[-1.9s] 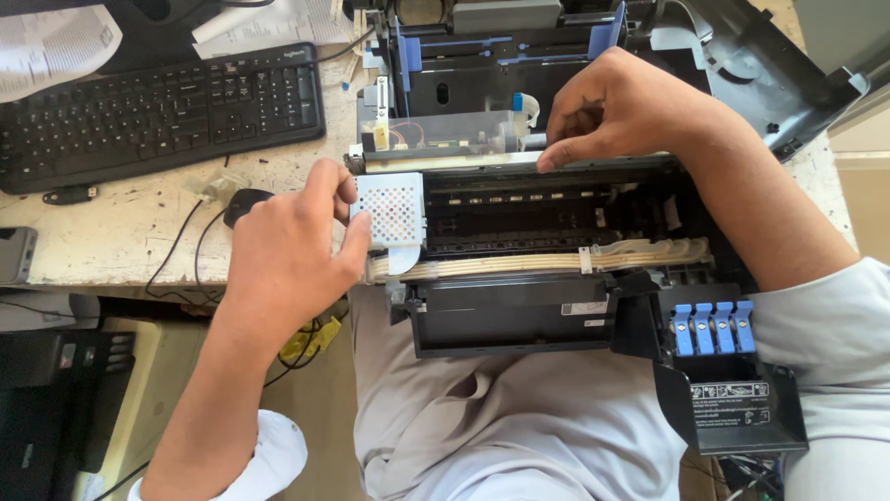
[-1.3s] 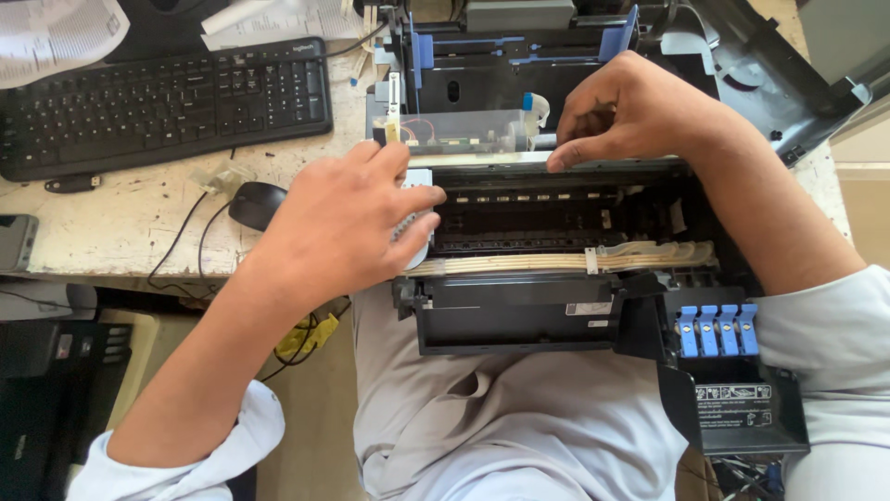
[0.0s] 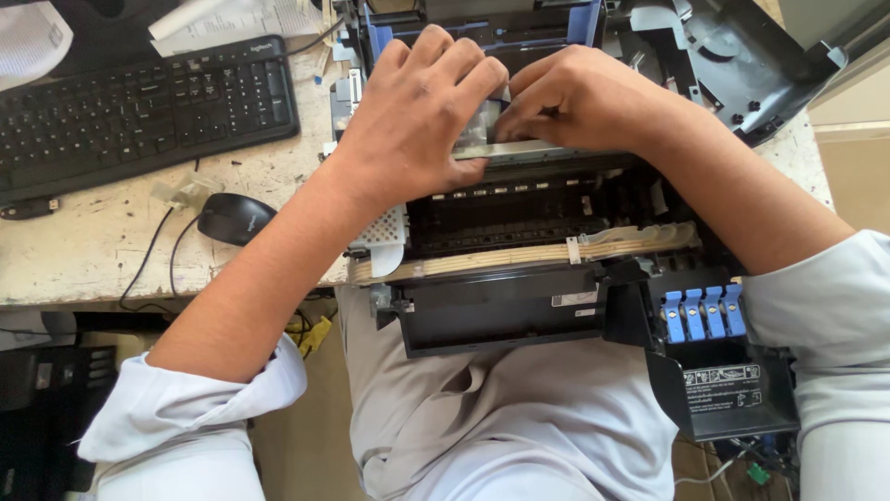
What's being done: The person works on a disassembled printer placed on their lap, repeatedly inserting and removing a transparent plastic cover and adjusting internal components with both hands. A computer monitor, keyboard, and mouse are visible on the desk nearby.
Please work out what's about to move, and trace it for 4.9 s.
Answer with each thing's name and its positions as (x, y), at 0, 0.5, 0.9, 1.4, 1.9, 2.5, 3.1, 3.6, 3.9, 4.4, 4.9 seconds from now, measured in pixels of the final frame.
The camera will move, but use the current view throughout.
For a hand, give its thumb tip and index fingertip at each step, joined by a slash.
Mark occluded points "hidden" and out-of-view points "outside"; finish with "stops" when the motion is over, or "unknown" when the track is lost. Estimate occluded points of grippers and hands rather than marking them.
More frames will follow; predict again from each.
white perforated print head carriage: (377, 220) (377, 220) (377, 220) (377, 220) (377, 220) (377, 220) (377, 220) (363, 210) (364, 211) (384, 207) (605, 196)
transparent plastic cover: (470, 131) (465, 129) (470, 128) (468, 129) (471, 129) (443, 124) (431, 136) stops
left hand: (476, 159)/(496, 84) (472, 165)/(488, 87) (474, 163)/(488, 91) (474, 166)/(490, 92) (474, 167)/(494, 89) (429, 157)/(444, 100) (302, 213)/(312, 190) (366, 239)/(395, 204) (331, 224)/(362, 188) (327, 221)/(342, 187) (528, 230)/(568, 195)
right hand: (522, 137)/(503, 134) (523, 132)/(501, 125) (522, 132)/(498, 127) (519, 132)/(496, 133) (519, 135)/(492, 133) (527, 128)/(492, 134) (517, 130)/(502, 127) (516, 140)/(523, 119) (518, 143)/(525, 118) (530, 156)/(540, 136) (544, 27)/(557, 66)

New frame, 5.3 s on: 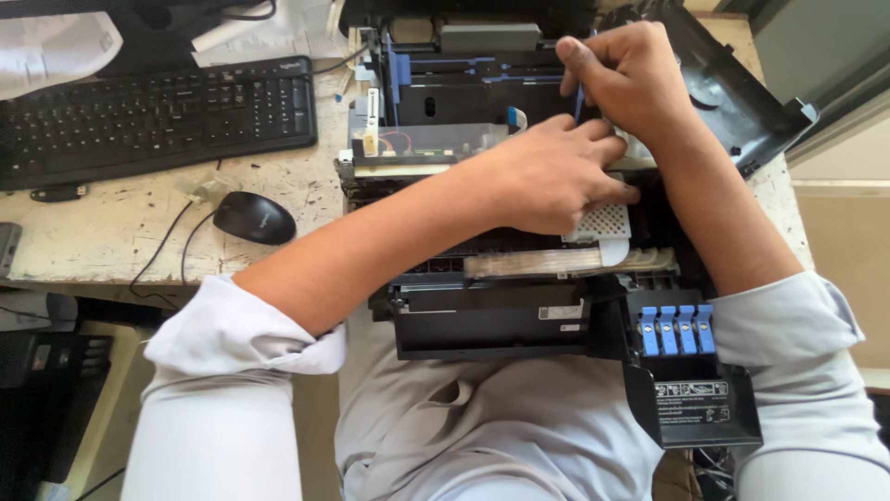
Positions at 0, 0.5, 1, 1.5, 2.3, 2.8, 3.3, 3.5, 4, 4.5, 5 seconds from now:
white perforated print head carriage: (595, 213) (468, 211) stops
transparent plastic cover: (439, 143) (439, 143) (439, 143) (439, 143) (463, 112) (465, 120) (470, 131) (472, 131) (466, 133) (463, 135) (455, 137)
white ribbon cable with blue tip: (517, 120) (517, 120) (517, 120) (517, 120) (511, 132) (482, 137) (494, 129) (477, 145) (472, 136) (481, 145) (477, 147)
left hand: (576, 203)/(635, 196) (452, 209)/(501, 198) (366, 120)/(377, 93) (431, 144)/(430, 98) (446, 149)/(458, 126) (451, 153)/(458, 144) (448, 159)/(461, 152) (446, 158)/(457, 151) (441, 146)/(449, 142) (458, 137)/(465, 133) (465, 121)/(485, 118)
right hand: (559, 46)/(569, 80) (550, 69)/(565, 90) (552, 87)/(550, 76) (643, 112)/(637, 104) (524, 115)/(525, 107) (496, 88)/(480, 90) (522, 144)/(511, 137) (508, 156)/(492, 146) (511, 153)/(494, 120) (492, 162)/(515, 132) (535, 158)/(523, 142)

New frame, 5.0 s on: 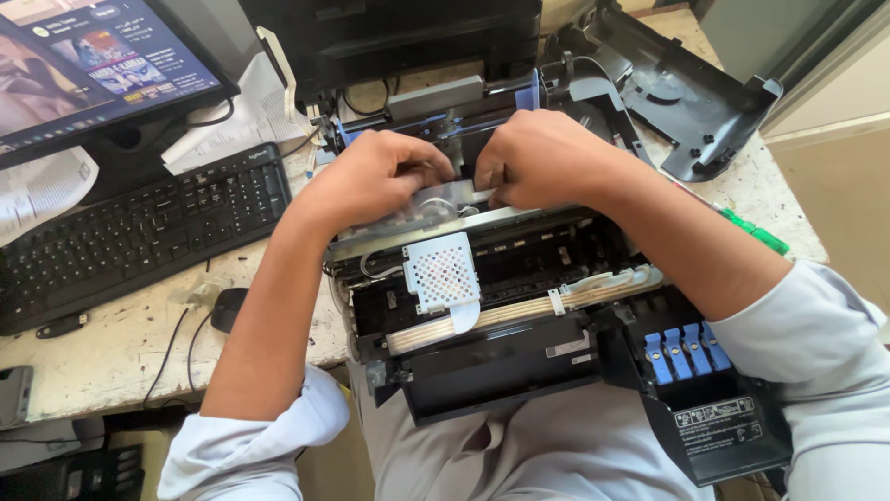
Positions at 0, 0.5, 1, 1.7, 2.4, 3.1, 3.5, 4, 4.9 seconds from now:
white ribbon cable with blue tip: (445, 205) (465, 192) (463, 196) (463, 193) (462, 187) stops
left hand: (427, 183)/(447, 175) (433, 182)/(467, 178) (450, 189)/(470, 179) (442, 192)/(456, 183) (436, 201)/(466, 176) (438, 201)/(467, 173) stops
right hand: (504, 201)/(490, 188) (511, 193)/(493, 183) (509, 196)/(493, 187) (514, 196)/(493, 189) (520, 192)/(504, 187) (607, 150)/(594, 142) (592, 139)/(595, 140) (582, 147)/(590, 148) (539, 166)/(542, 169)

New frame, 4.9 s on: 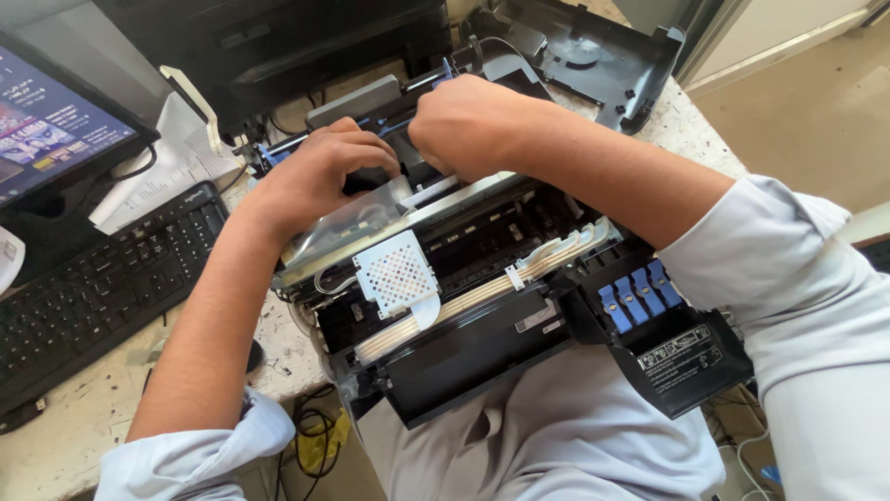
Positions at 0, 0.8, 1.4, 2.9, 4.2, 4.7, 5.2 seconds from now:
transparent plastic cover: (348, 224) (348, 218) (344, 224) (321, 230) stops
white ribbon cable with blue tip: (392, 195) (385, 193) (386, 199) (359, 207) stops
green-handled screwdriver: hidden (650, 165) outside (633, 158) (646, 155) stops
black wired computer mouse: (252, 355) (252, 355) (252, 355) (252, 355) (207, 357) (211, 353) (215, 353)
left hand: (378, 212)/(398, 176) (371, 201)/(383, 174) (373, 202)/(382, 179) (209, 145)/(213, 135) (246, 337)/(180, 330) (248, 335)/(184, 328) (252, 335)/(188, 327)
right hand: (472, 158)/(475, 161) (676, 216)/(676, 202) (553, 70)/(556, 64) (639, 176)/(639, 165) (639, 175)/(643, 164) stops

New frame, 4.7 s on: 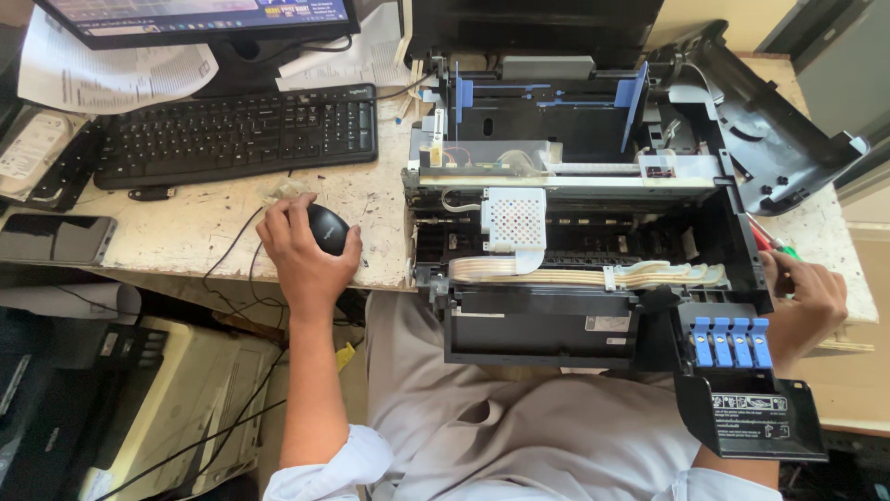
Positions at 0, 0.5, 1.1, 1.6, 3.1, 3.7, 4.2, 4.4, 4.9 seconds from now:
white ribbon cable with blue tip: (520, 161) (520, 161) (520, 161) (520, 161) (545, 163) (539, 158) stops
black wired computer mouse: (324, 228) (326, 231) (326, 231) (325, 229) (360, 227) stops
left hand: (353, 232)/(314, 198) (355, 233)/(317, 199) (357, 235)/(315, 202) (356, 230)/(314, 200) (526, 162)/(545, 151) (530, 155)/(549, 151) (525, 148)/(552, 146) (528, 149)/(552, 146) (529, 156)/(542, 150)
right hand: (765, 261)/(773, 250) (767, 261)/(775, 253) (769, 263)/(776, 254) (770, 264)/(776, 252) (602, 185)/(590, 166) (595, 176)/(594, 166) stops

